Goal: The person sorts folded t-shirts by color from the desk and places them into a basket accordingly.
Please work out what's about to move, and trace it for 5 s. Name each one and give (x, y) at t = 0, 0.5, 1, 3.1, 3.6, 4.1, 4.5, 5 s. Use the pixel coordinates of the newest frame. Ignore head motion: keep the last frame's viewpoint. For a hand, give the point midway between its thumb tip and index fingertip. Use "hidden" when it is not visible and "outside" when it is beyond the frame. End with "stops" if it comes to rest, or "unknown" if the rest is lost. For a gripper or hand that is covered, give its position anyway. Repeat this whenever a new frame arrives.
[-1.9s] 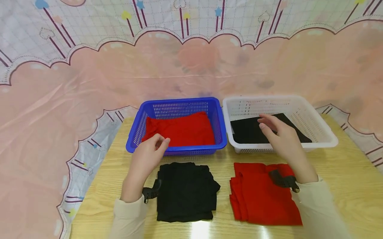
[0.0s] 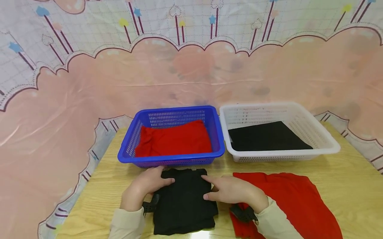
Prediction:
folded black t-shirt: (186, 201) (189, 197) (188, 198) (204, 162) (215, 135) (232, 127) (229, 130) (217, 131)
left hand: (168, 173) (169, 173) (170, 175) (174, 131) (179, 117) (200, 123) (201, 123) (191, 122)
right hand: (199, 186) (199, 173) (199, 175) unknown

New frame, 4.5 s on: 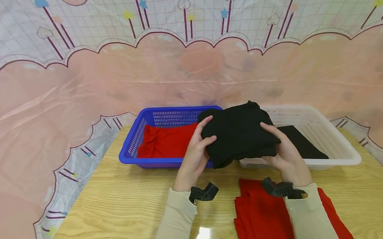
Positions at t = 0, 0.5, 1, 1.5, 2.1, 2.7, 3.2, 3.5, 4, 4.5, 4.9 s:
folded black t-shirt: (238, 134) (225, 135) (235, 133) (251, 131) (264, 129) (266, 131) (267, 133) (266, 135) (267, 136) (266, 138) (265, 140)
left hand: (208, 126) (197, 124) (208, 124) (225, 129) (237, 129) (244, 134) (245, 133) (245, 136) (249, 140) (248, 144) (249, 145)
right hand: (258, 128) (241, 133) (251, 123) (269, 119) (284, 120) (280, 124) (277, 127) (274, 132) (275, 133) (275, 131) (277, 129)

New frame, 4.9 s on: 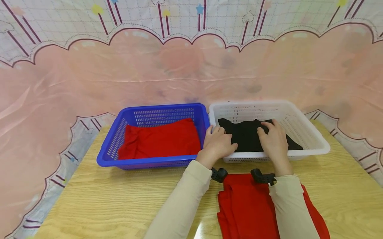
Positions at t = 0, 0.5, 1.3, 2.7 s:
left hand: (230, 141) (233, 143) (235, 151) (215, 194)
right hand: (256, 124) (255, 123) (255, 122) (289, 177)

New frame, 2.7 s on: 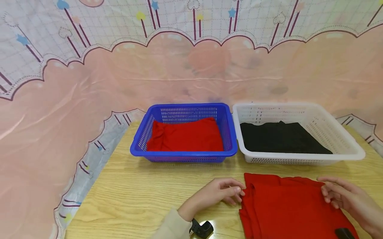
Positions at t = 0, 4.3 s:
folded red t-shirt: (294, 210) (253, 197)
left hand: (238, 190) (223, 179)
right hand: (317, 181) (274, 198)

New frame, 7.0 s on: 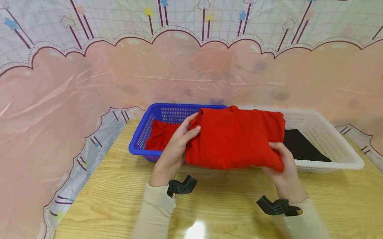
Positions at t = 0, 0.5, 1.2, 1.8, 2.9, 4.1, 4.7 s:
folded red t-shirt: (235, 138) (220, 124) (207, 117) (196, 121) (188, 131) (186, 131) (185, 133)
left hand: (196, 120) (177, 110) (172, 109) (161, 114) (162, 118) (164, 118) (165, 120)

